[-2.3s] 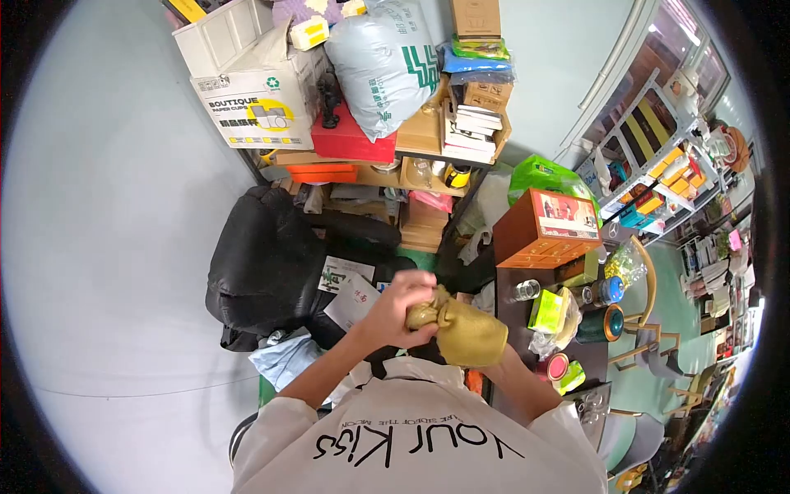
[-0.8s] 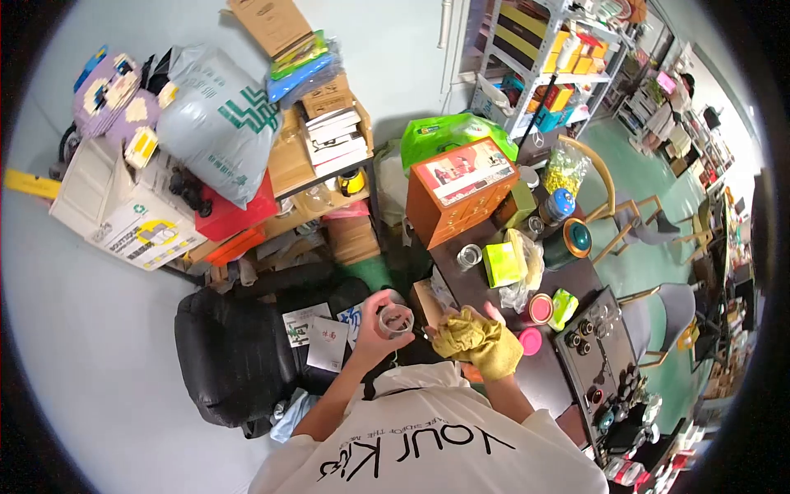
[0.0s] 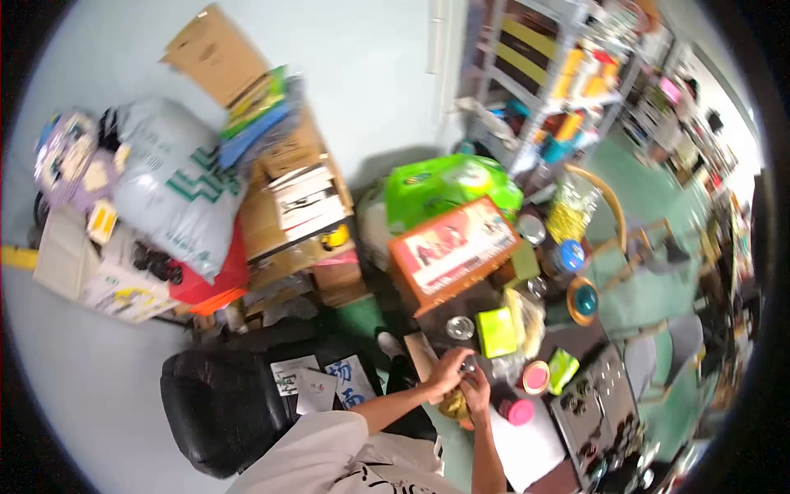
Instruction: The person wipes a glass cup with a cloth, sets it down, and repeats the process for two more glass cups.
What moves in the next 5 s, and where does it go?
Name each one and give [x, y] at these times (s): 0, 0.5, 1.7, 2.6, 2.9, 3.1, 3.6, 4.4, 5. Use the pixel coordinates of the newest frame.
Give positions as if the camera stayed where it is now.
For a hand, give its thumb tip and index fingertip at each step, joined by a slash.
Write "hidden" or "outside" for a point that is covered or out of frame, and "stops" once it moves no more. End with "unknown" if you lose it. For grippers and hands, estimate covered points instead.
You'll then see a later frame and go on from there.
yellow cloth: [454, 404] [465, 405] [360, 315] [308, 322] [259, 434] [263, 466] [265, 488] [312, 466] [296, 466]
clear glass cup: hidden hidden hidden [274, 316] [255, 418] [259, 462] [256, 474] [294, 478] [287, 464]
left hand: [467, 369]/[472, 352] [468, 375]/[484, 360] [262, 189]/[260, 185] [278, 331]/[265, 305] [245, 417]/[252, 390] [271, 465]/[267, 449] [259, 475]/[252, 460] [297, 482]/[283, 461] [273, 457]/[283, 454]
right hand: [461, 380]/[474, 364] [482, 382]/[473, 376] [383, 288]/[358, 302] [315, 336]/[322, 293] [253, 445]/[263, 444] [255, 474]/[268, 463] [265, 493]/[275, 484] [307, 480]/[323, 454] [293, 471]/[297, 453]

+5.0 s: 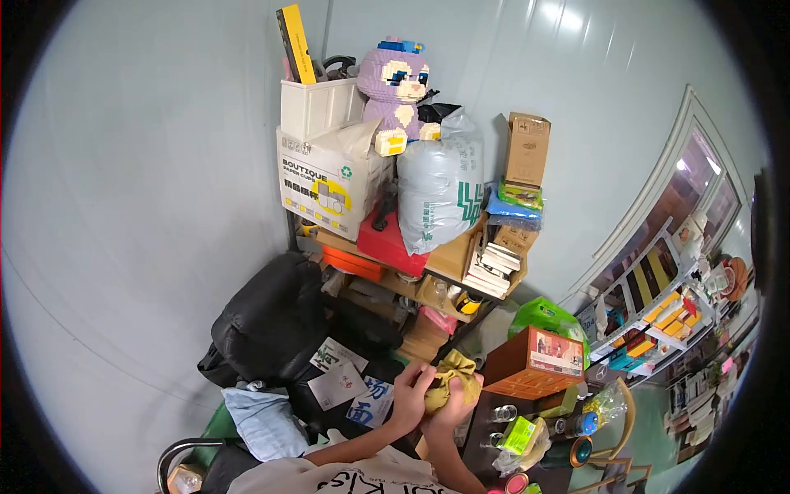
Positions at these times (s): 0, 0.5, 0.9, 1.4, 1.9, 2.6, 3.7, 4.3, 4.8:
yellow cloth: [453, 380] [466, 395] [466, 391] [456, 382] [437, 393] [461, 383] [433, 395] [458, 395] [439, 419]
clear glass cup: [428, 382] [443, 392] [441, 395] [430, 389] [428, 400] [421, 377] [436, 391] [439, 395] [434, 410]
left hand: [430, 368]/[435, 373] [442, 381]/[444, 379] [450, 384]/[463, 370] [446, 385]/[451, 366] [444, 395]/[450, 378] [435, 405]/[426, 349] [431, 406]/[445, 359] [449, 426]/[448, 385] [432, 429]/[438, 389]
right hand: [458, 379]/[460, 373] [474, 403]/[468, 390] [463, 390]/[470, 379] [464, 380]/[449, 365] [449, 379]/[426, 368] [447, 402]/[483, 369] [428, 393]/[447, 369] [481, 410]/[467, 389] [442, 427]/[442, 405]

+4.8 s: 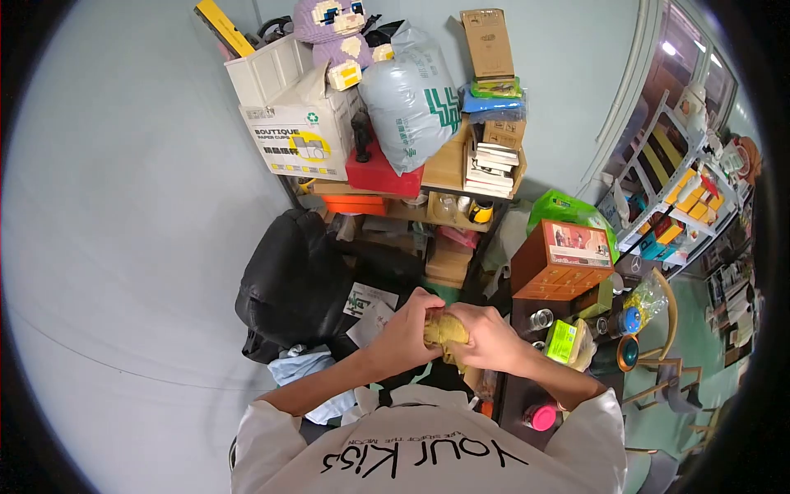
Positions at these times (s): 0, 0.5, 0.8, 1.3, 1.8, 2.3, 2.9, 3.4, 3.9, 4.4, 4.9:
yellow cloth: [446, 333] [457, 334] [447, 321] [473, 344] [497, 350] [527, 377] [527, 371] [527, 374] [478, 281] [480, 210] [489, 240]
clear glass cup: [432, 324] [438, 306] [438, 304] [454, 322] [489, 308] [545, 351] stops
left hand: [443, 346]/[437, 299] [445, 318]/[448, 271] [448, 289]/[445, 299] [465, 334]/[468, 307] [497, 323]/[493, 288] [538, 360]/[551, 341] [535, 354]/[541, 339] [535, 350]/[532, 348] [482, 261]/[479, 262] [445, 164]/[433, 157] [461, 170]/[450, 164]
right hand: [452, 343]/[444, 317] [449, 329]/[446, 312] [469, 325]/[453, 301] [474, 315]/[462, 315] [499, 364]/[511, 315] [524, 380]/[543, 363] [528, 367]/[547, 357] [528, 375]/[541, 370] [485, 271]/[490, 264] [489, 217]/[490, 207] [495, 242]/[495, 237]

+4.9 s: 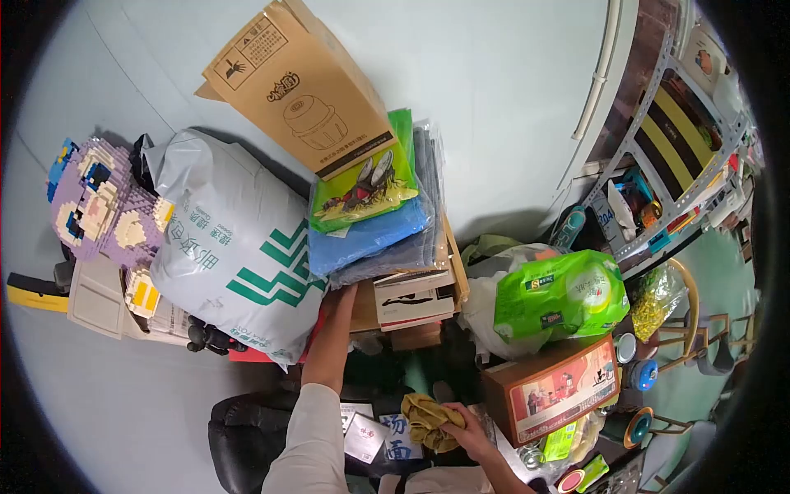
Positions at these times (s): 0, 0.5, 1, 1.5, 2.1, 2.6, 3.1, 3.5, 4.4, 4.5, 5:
yellow cloth: [431, 422] [442, 422] [387, 444] outside outside outside outside outside outside outside outside
clear glass cup: hidden hidden [355, 450] outside outside outside outside outside outside outside outside
left hand: [378, 276]/[361, 267] [362, 283]/[344, 272] [357, 459]/[354, 427] outside outside outside outside outside outside outside outside
right hand: [440, 426]/[441, 409] [450, 404]/[437, 402] [398, 462]/[404, 430] outside outside outside outside outside outside outside outside

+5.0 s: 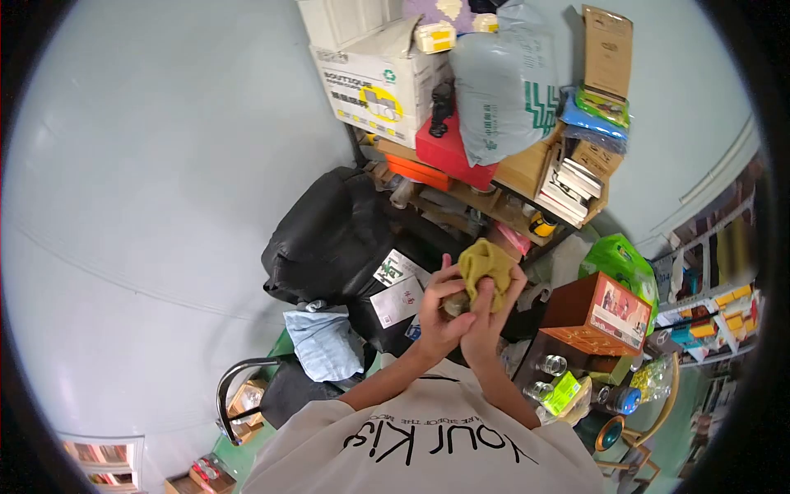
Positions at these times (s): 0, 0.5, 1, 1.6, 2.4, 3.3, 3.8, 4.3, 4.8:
yellow cloth: [485, 272] [443, 334] [457, 319] [498, 409] [518, 426] stops
clear glass cup: [542, 391] [542, 391] [542, 391] [542, 391] [542, 391] [542, 389] [541, 387] [544, 371] [537, 346]
clear glass cup: [454, 301] [445, 306] [462, 302] [482, 341] [480, 278] hidden hidden hidden hidden
left hand: [476, 313]/[462, 283] [424, 282]/[455, 282] [467, 292]/[477, 296] [484, 332]/[495, 332] [485, 293]/[483, 265] [512, 167]/[502, 165] [522, 164]/[516, 167] [541, 160]/[531, 163] [532, 264]/[533, 256]
right hand: [493, 282]/[505, 263] [418, 344]/[439, 334] [453, 321]/[475, 320] [513, 408]/[511, 412] [489, 298]/[502, 285] [542, 223]/[544, 215] [557, 370]/[569, 372] [551, 363]/[569, 364] [541, 331]/[563, 331]

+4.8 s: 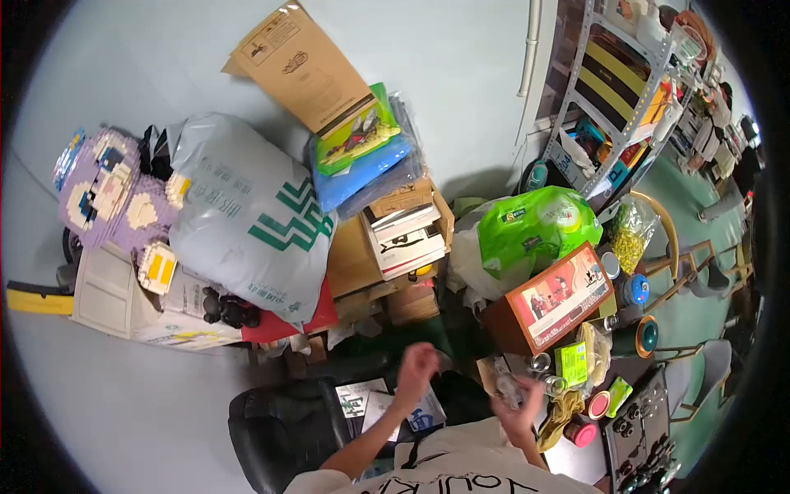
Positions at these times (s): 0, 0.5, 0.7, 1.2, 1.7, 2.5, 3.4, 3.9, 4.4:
clear glass cup: [510, 390] [368, 322] [344, 270] hidden hidden hidden hidden hidden hidden
clear glass cup: [538, 363] [538, 363] [538, 363] [541, 364] [543, 365] [523, 389] hidden hidden hidden
left hand: [434, 358]/[429, 345] [385, 325]/[362, 310] [360, 272]/[332, 260] [327, 217]/[331, 209] [368, 280]/[355, 282] [517, 383]/[515, 380] [329, 263]/[326, 257] [345, 260]/[343, 253] [352, 259]/[343, 255]
right hand: [497, 399]/[518, 380] [398, 353]/[407, 317] [435, 355]/[436, 340] [551, 368]/[568, 355] [537, 374]/[558, 352] [514, 395]/[526, 378] [351, 257]/[347, 247] [338, 255]/[342, 243] [367, 275]/[367, 265]

